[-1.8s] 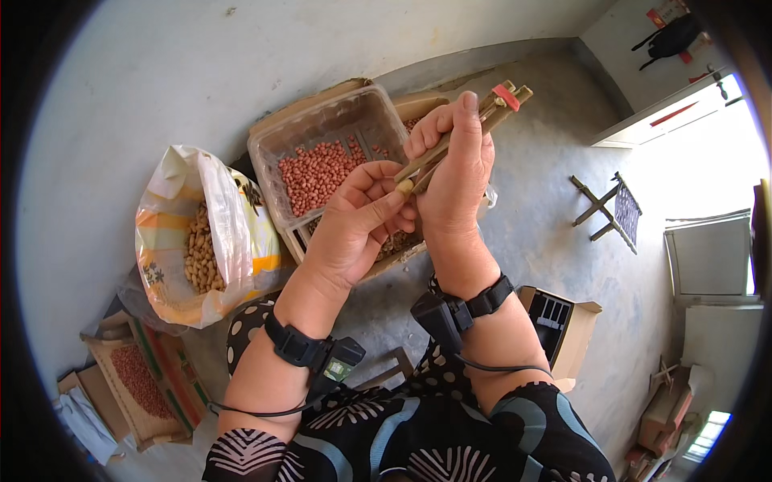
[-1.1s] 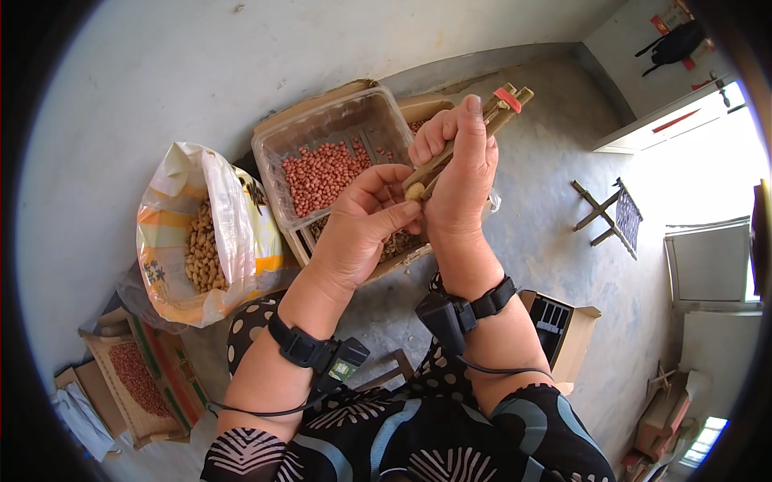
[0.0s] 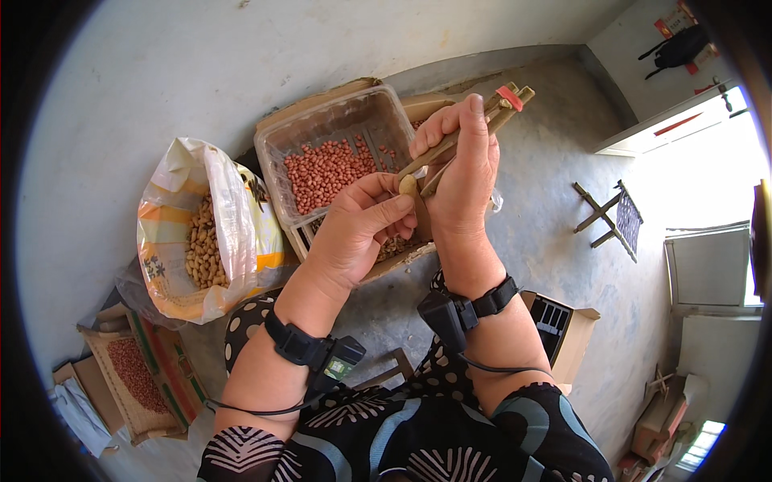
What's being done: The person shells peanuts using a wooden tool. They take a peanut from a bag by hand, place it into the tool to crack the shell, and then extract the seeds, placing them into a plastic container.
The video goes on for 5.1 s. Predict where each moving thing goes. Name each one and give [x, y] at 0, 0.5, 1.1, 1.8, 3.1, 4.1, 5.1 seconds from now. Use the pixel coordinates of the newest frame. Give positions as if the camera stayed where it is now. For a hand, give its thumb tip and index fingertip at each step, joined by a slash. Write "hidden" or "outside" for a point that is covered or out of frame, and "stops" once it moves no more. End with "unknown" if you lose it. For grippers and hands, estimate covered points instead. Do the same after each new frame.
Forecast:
wooden peanut cracker with red band: [464, 136] [460, 141] [459, 143] [450, 145] [462, 144] [457, 140] [465, 140]
peanut pod: [408, 186] [414, 190] [417, 200] hidden [421, 198] stops
left hand: [406, 197]/[409, 184] [412, 200]/[413, 192] [385, 166]/[414, 200] [413, 188]/[413, 204] [406, 206]/[422, 196] [412, 193]/[424, 197] [418, 202]/[424, 193]
right hand: [481, 99]/[449, 133] [464, 100]/[441, 141] [449, 104]/[442, 155] [436, 109]/[427, 160] [465, 103]/[451, 145] [452, 103]/[442, 152] [475, 99]/[452, 139]

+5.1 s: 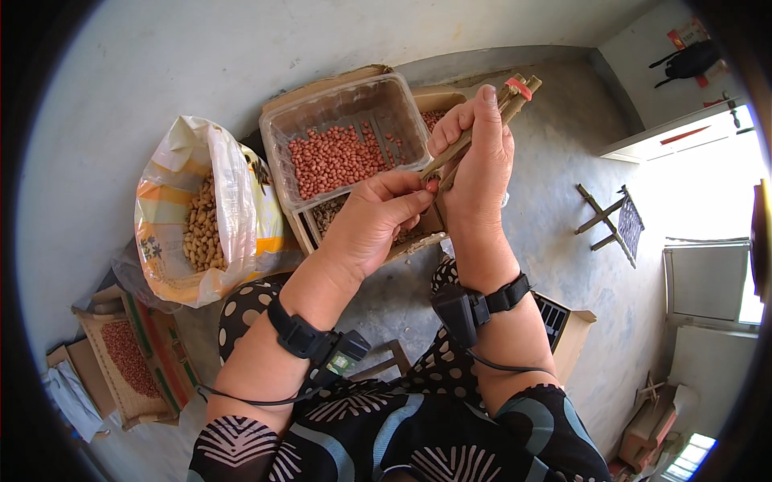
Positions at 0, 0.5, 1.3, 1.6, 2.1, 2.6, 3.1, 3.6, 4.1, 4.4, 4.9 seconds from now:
wooden peanut cracker with red band: [480, 130] [467, 131] [486, 127] [480, 124] [437, 141] [419, 153] [412, 160] [411, 156] [459, 137] [477, 131] [493, 136]
small handful of peanut pods: hidden hidden hidden hidden hidden hidden hidden [200, 182] [366, 170] [410, 176] [259, 132]
left hand: [427, 191]/[434, 181] [428, 204]/[432, 195] [331, 133]/[363, 144] [269, 105]/[304, 105] [170, 159]/[178, 158] [212, 223]/[212, 224] [221, 247]/[219, 247] [189, 171]/[192, 162] [350, 158]/[368, 148] [396, 165]/[405, 161] [239, 121]/[253, 116]
right hand: [493, 90]/[466, 128] [460, 91]/[443, 141] [502, 91]/[479, 125] [485, 93]/[458, 118] [440, 102]/[427, 130] [431, 110]/[407, 135] [420, 111]/[401, 138] [414, 121]/[394, 142] [480, 102]/[452, 121] [506, 101]/[474, 121] [522, 106]/[496, 126]

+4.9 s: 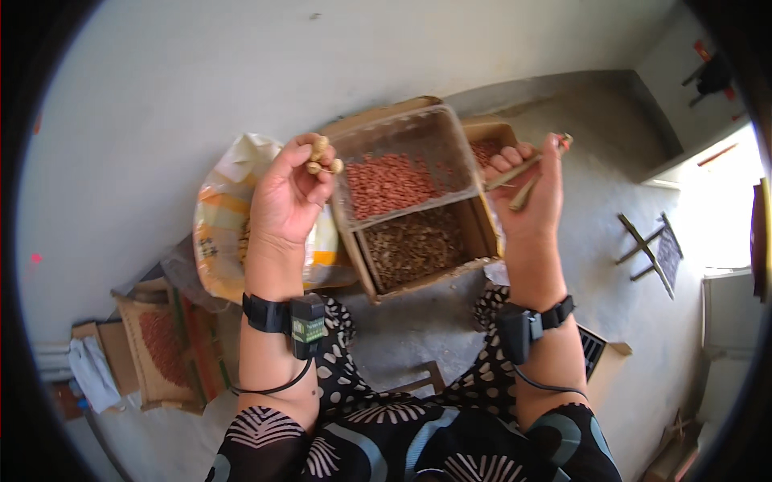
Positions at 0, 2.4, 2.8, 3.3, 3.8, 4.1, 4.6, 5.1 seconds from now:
small handful of peanut pods: [322, 157] [471, 201] [479, 207] [478, 204] [485, 208] stops
left hand: [304, 145]/[316, 142] [466, 205]/[461, 189] [477, 211]/[468, 178] [475, 212]/[468, 182] [478, 213]/[474, 192] [475, 216]/[476, 213] [468, 209]/[474, 207] [475, 215]/[478, 212]
right hand: [554, 137]/[531, 156] [556, 129]/[523, 157] [547, 129]/[519, 159] [543, 129]/[516, 161] [541, 124]/[519, 164] [548, 126]/[519, 160] [540, 127]/[511, 161] [533, 127]/[511, 166]

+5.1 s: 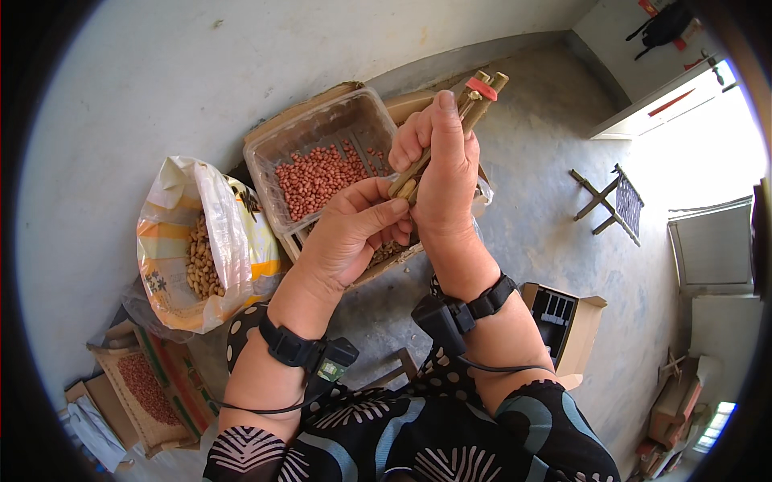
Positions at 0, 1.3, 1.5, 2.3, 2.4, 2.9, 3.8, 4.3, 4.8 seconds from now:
wooden peanut cracker with red band: [448, 136] [411, 138] [408, 139] [419, 138] [424, 137] stops
small handful of peanut pods: [407, 189] hidden hidden [387, 191] stops
left hand: [400, 200]/[405, 197] [383, 185]/[388, 200] [379, 186]/[385, 201] [378, 188]/[384, 195] [379, 188]/[384, 194] [394, 200]/[393, 196] [386, 191]/[388, 194] [392, 196]/[391, 196] [389, 203]/[391, 196]
right hand: [450, 94]/[431, 141] [401, 100]/[396, 154] [397, 101]/[392, 156] [419, 102]/[403, 145] [425, 101]/[406, 144] [429, 99]/[414, 147] [444, 98]/[418, 138] [442, 95]/[423, 142] [433, 97]/[418, 145]

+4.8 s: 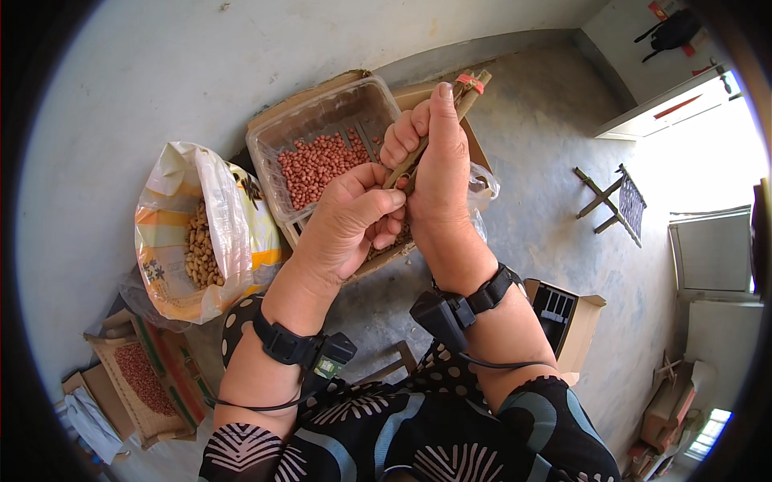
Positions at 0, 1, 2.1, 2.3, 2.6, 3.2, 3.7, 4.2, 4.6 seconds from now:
wooden peanut cracker with red band: [437, 130] [427, 131] [448, 132] [453, 131] [457, 130] [437, 133] [469, 136] [475, 133] [469, 129]
small handful of peanut pods: [402, 183] [397, 186] [399, 191] [391, 188] [391, 189] [366, 171] [381, 177] [292, 120] [305, 152]
left hand: [399, 193]/[400, 186] [394, 194]/[395, 190] [398, 204]/[403, 186] [393, 197]/[401, 181] [391, 189]/[406, 175] [363, 173]/[379, 163] [367, 176]/[387, 174] [285, 124]/[300, 121] [298, 152]/[313, 147]
right hand: [447, 86]/[430, 134] [435, 85]/[420, 131] [473, 84]/[448, 123] [479, 87]/[452, 123] [479, 85]/[452, 121] [404, 125]/[405, 140] [456, 104]/[441, 125] [470, 104]/[456, 123] [466, 97]/[451, 116]

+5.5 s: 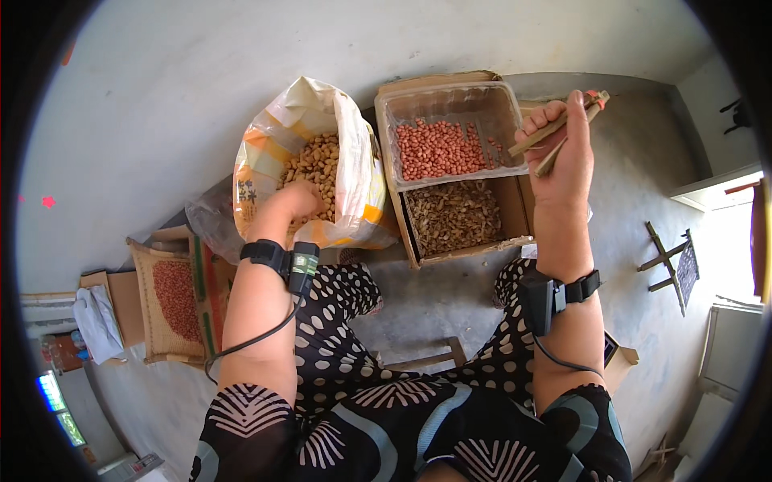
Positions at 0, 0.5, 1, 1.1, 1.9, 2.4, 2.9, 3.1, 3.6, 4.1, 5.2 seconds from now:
wooden peanut cracker with red band: [558, 129] [555, 124] [559, 127] [560, 127] [564, 140] [579, 150] [601, 159] [606, 163] [613, 159] stops
small handful of peanut pods: hidden hidden hidden hidden [322, 137] [474, 164] [538, 177] [544, 182] [558, 183] [568, 177] [565, 182]
left hand: [321, 203]/[318, 205] [352, 220]/[348, 207] [354, 217]/[350, 209] [354, 217]/[349, 210] [314, 128]/[323, 118] [480, 137]/[485, 146] [535, 166]/[536, 170] [541, 175]/[543, 177] [551, 178]/[555, 178] [555, 170]/[557, 173] [555, 178]/[555, 181]

